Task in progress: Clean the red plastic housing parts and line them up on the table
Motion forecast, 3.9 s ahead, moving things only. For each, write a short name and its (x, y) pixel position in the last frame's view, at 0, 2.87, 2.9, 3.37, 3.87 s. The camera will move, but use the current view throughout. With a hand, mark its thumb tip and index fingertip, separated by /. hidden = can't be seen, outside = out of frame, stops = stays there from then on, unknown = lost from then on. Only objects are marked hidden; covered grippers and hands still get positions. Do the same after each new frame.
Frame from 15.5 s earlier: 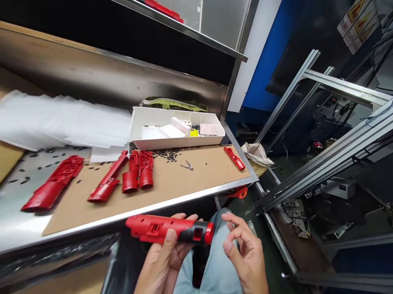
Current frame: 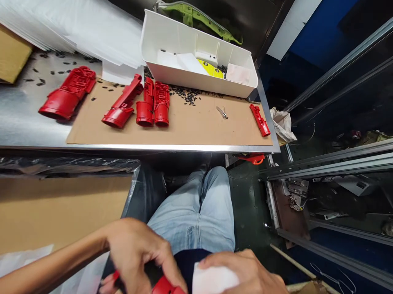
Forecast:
orange air blow gun: (255, 158) (255, 158) (255, 158) (319, 201) hidden

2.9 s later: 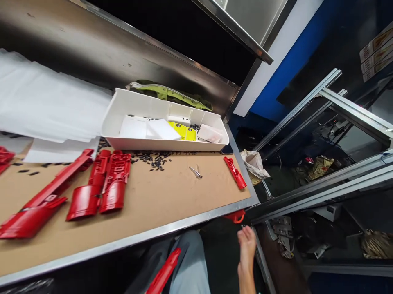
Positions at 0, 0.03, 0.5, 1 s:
orange air blow gun: (236, 216) (236, 216) (314, 261) hidden
right hand: (246, 220)/(248, 217) (240, 221)/(242, 219) (304, 256)/(303, 239) unknown

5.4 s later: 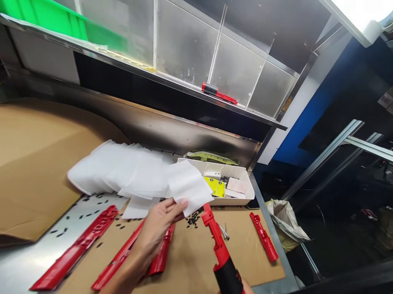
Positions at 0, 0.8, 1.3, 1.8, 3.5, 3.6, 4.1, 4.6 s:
red plastic housing with black band: hidden hidden hidden (211, 265) hidden hidden hidden outside
white foam sleeve: (189, 186) (202, 214) (204, 231) (202, 238) hidden hidden hidden outside
left hand: (191, 198)/(191, 196) (203, 223)/(202, 216) (205, 240)/(210, 234) (211, 263)/(211, 260) unknown

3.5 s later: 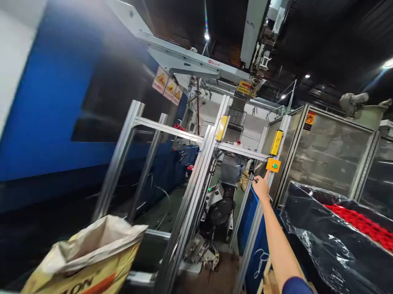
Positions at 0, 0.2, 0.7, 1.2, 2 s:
right hand: (253, 180)/(253, 179) (261, 175)/(263, 174) (264, 171)/(267, 168) unknown

